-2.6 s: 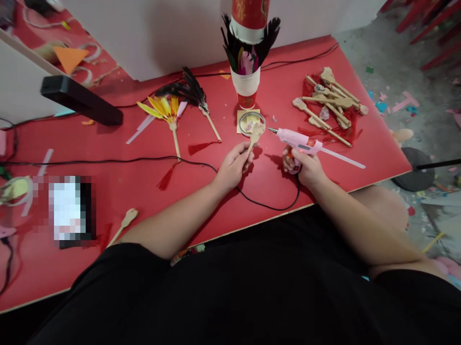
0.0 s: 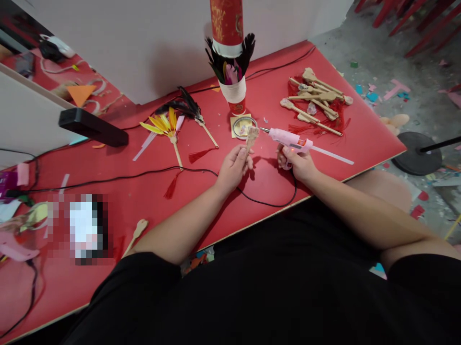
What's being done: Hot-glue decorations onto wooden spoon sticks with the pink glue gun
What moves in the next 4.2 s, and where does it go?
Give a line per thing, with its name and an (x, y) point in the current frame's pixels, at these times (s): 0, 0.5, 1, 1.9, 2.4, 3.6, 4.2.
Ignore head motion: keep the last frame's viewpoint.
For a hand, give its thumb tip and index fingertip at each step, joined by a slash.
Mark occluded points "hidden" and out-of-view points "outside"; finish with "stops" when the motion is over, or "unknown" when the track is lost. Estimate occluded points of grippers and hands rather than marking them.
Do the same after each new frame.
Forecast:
pink hot glue gun: (289, 141) (288, 143) (287, 144) (286, 147) (285, 147) stops
right hand: (283, 147)/(278, 152) (280, 149)/(278, 154) (280, 150)/(278, 156) (269, 155)/(279, 162) (268, 155)/(279, 163) (268, 158)/(276, 162) (266, 157)/(275, 162)

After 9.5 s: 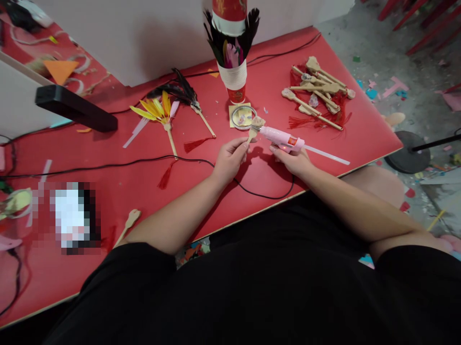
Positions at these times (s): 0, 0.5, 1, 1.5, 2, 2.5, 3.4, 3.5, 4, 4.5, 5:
pink hot glue gun: (282, 139) (282, 138) (282, 138) (282, 139) (282, 140) (282, 140) (283, 129) (286, 126) (286, 131) (289, 124) (291, 123)
wooden spoon stick: (251, 136) (251, 135) (250, 135) (251, 137) (251, 137) (250, 137) (247, 131) (249, 131) (254, 130) (246, 123) (251, 123)
left hand: (252, 141)/(256, 141) (252, 141)/(257, 143) (253, 141)/(256, 143) (252, 141)/(256, 144) (253, 141)/(255, 143) (250, 136)/(254, 144) (250, 135)/(253, 141) (251, 134)/(253, 140) (258, 131)/(257, 143) (250, 127)/(251, 132) (251, 126)/(255, 135)
right hand: (268, 147)/(272, 151) (266, 148)/(273, 151) (266, 148)/(273, 151) (265, 147)/(272, 150) (265, 147)/(271, 149) (267, 147)/(273, 152) (270, 140)/(275, 147) (275, 137)/(278, 146) (278, 135)/(278, 148) (282, 126)/(279, 141) (284, 129)/(286, 145)

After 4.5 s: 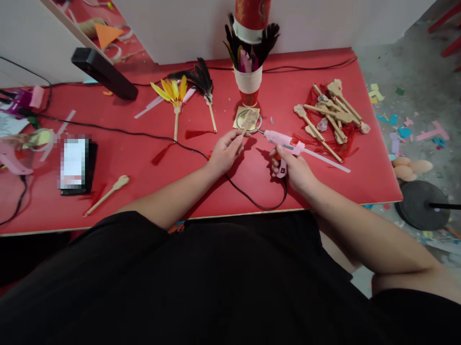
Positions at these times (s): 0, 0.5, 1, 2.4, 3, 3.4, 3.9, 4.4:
wooden spoon stick: (245, 129) (248, 131) (255, 138) stops
left hand: (247, 135)/(249, 139) (245, 134)/(252, 143) (251, 143)/(253, 147) (253, 142)/(257, 154) stops
right hand: (273, 143)/(272, 156) (275, 147)/(278, 162) (277, 151)/(276, 164) (272, 155)/(277, 156) (274, 153)/(279, 155) (276, 153)/(279, 154) (276, 149)/(280, 153) (276, 148)/(280, 153)

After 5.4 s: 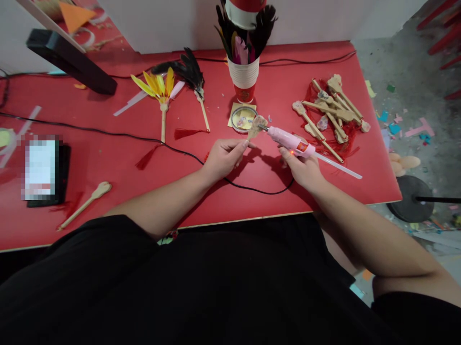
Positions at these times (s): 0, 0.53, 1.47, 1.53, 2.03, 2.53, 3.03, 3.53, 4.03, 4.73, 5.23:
left hand: (252, 141)/(255, 152) (256, 145)/(255, 156) (257, 143)/(257, 153) (257, 143)/(257, 153) (257, 142)/(258, 153) (260, 145)/(260, 154) (258, 145)/(259, 153) (259, 145)/(260, 153) (260, 145)/(259, 155) (259, 150)/(262, 153) (244, 153)/(246, 154)
right hand: (277, 147)/(280, 151) (286, 139)/(286, 148) (278, 150)/(279, 153) (278, 150)/(280, 152) (279, 148)/(281, 149) (282, 150)/(281, 152) (276, 153)/(286, 159) (274, 151)/(287, 157) (273, 150)/(289, 157) (276, 150)/(288, 157) (271, 151)/(286, 158)

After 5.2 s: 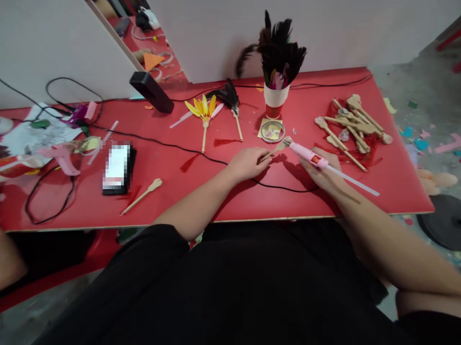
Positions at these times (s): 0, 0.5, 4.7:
pink hot glue gun: (309, 156) (303, 164) (280, 166)
wooden spoon stick: (274, 151) (264, 161) (264, 161)
left hand: (271, 161)/(270, 162) (248, 167)/(251, 161) (166, 151)/(174, 162)
right hand: (296, 159)/(309, 166) (298, 166)/(301, 166) (274, 75)/(300, 50)

